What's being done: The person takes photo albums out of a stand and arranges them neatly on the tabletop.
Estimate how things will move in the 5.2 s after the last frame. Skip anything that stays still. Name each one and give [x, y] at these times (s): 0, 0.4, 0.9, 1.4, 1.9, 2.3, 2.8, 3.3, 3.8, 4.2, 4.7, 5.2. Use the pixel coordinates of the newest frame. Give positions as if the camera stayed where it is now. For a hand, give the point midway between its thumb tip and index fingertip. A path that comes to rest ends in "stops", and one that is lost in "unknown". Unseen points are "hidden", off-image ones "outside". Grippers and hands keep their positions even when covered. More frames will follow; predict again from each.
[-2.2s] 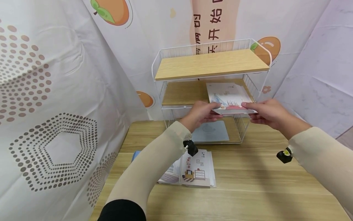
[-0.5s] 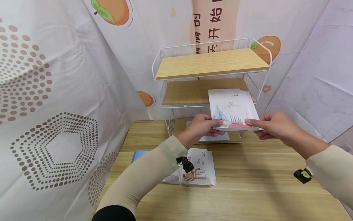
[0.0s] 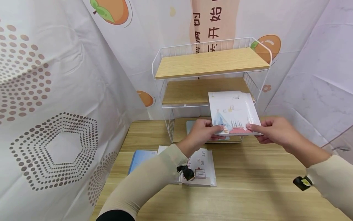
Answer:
white photo album with tent illustration: [234, 113] [234, 119] [237, 127] [236, 138] [234, 149] [232, 154] [232, 160] [231, 163] [230, 166] stops
left hand: [224, 129] [225, 136] [226, 146] [225, 155] [223, 167] [223, 170] [223, 177] [222, 180] [220, 183] stops
right hand: [251, 132] [253, 138] [255, 147] [253, 156] [250, 167] [247, 172] [248, 177] [247, 180] stops

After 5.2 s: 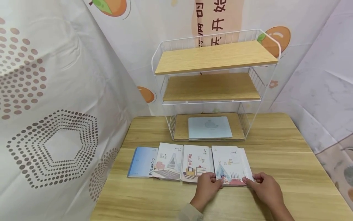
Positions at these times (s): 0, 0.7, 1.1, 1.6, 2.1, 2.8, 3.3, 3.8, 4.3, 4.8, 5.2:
left hand: [222, 184] [219, 181] [216, 180] [209, 174] [202, 163] [194, 142] [191, 135] [191, 138] [190, 137] [189, 138] [186, 141]
right hand: [249, 180] [247, 181] [247, 181] [250, 175] [243, 163] [234, 149] [234, 138] [233, 135] [230, 135] [231, 137] [234, 139]

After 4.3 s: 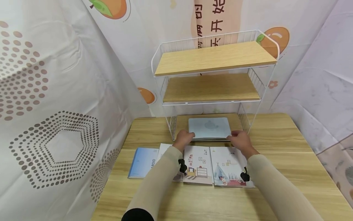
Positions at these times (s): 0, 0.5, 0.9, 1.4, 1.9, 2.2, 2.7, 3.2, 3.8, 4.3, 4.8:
pale blue photo album: [210, 128] [210, 130] [211, 131] [210, 131] [211, 131] [212, 131] [214, 131] [215, 132] [219, 138] [225, 145] [232, 149]
left hand: [190, 137] [189, 138] [186, 141] [189, 141] [191, 139] [191, 139] [193, 142] [194, 144] [197, 152] [202, 160] [209, 167]
right hand: [230, 136] [231, 137] [234, 139] [231, 139] [232, 138] [232, 138] [231, 138] [232, 139] [238, 147] [246, 155] [254, 160]

